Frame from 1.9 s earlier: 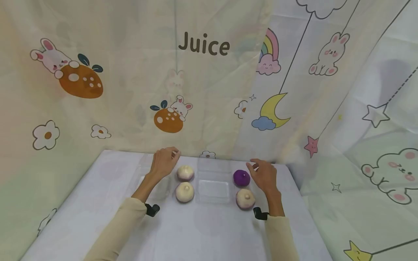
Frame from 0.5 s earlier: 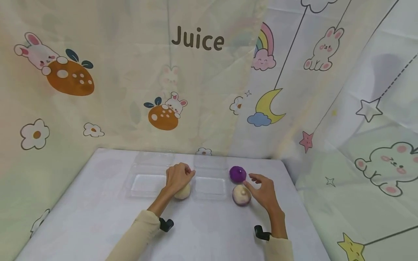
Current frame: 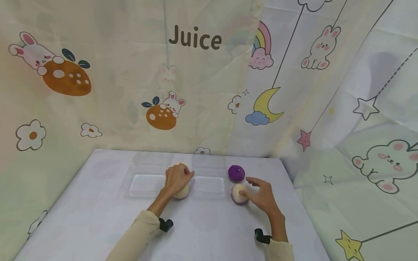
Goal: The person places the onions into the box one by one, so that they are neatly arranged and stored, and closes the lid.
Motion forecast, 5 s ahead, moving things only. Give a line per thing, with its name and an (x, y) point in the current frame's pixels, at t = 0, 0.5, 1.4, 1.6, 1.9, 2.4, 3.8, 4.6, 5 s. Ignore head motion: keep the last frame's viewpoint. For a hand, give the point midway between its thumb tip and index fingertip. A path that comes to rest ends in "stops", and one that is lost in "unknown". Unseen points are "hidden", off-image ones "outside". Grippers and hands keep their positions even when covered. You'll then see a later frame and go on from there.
white onion with purple base: (239, 194) (240, 193) (240, 193) (240, 193) (241, 193) (242, 191) (238, 185) (233, 184) (229, 181)
right hand: (245, 186) (242, 191) (240, 193) (241, 192) (242, 192) (243, 190) (238, 184) (233, 183) (229, 181)

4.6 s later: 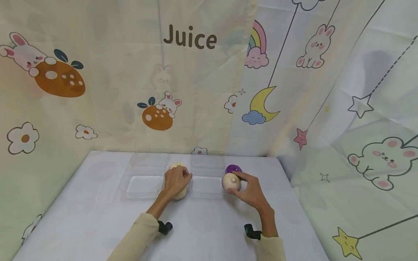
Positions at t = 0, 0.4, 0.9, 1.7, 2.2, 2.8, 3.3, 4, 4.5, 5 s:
white onion with purple base: (231, 183) (227, 181) (222, 180) (218, 180) (215, 180) (212, 179) (209, 180) (207, 181) stops
right hand: (231, 183) (226, 181) (221, 180) (217, 180) (214, 180) (211, 179) (208, 180) (205, 180) stops

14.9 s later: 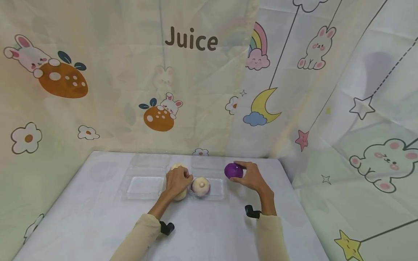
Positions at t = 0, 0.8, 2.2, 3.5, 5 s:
purple onion: (234, 172) (229, 174) (221, 180) (217, 184) (215, 187)
right hand: (234, 172) (228, 174) (221, 180) (217, 186) (216, 188)

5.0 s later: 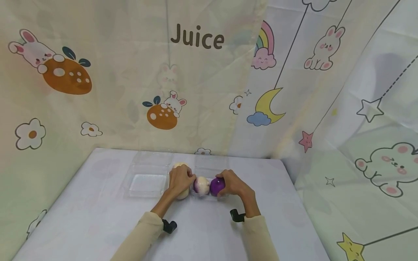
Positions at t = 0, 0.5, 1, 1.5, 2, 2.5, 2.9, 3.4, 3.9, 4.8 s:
right hand: (218, 188) (218, 187) (219, 177) (228, 161) (232, 163) (231, 164) (232, 162) (233, 158) (235, 157) (236, 165)

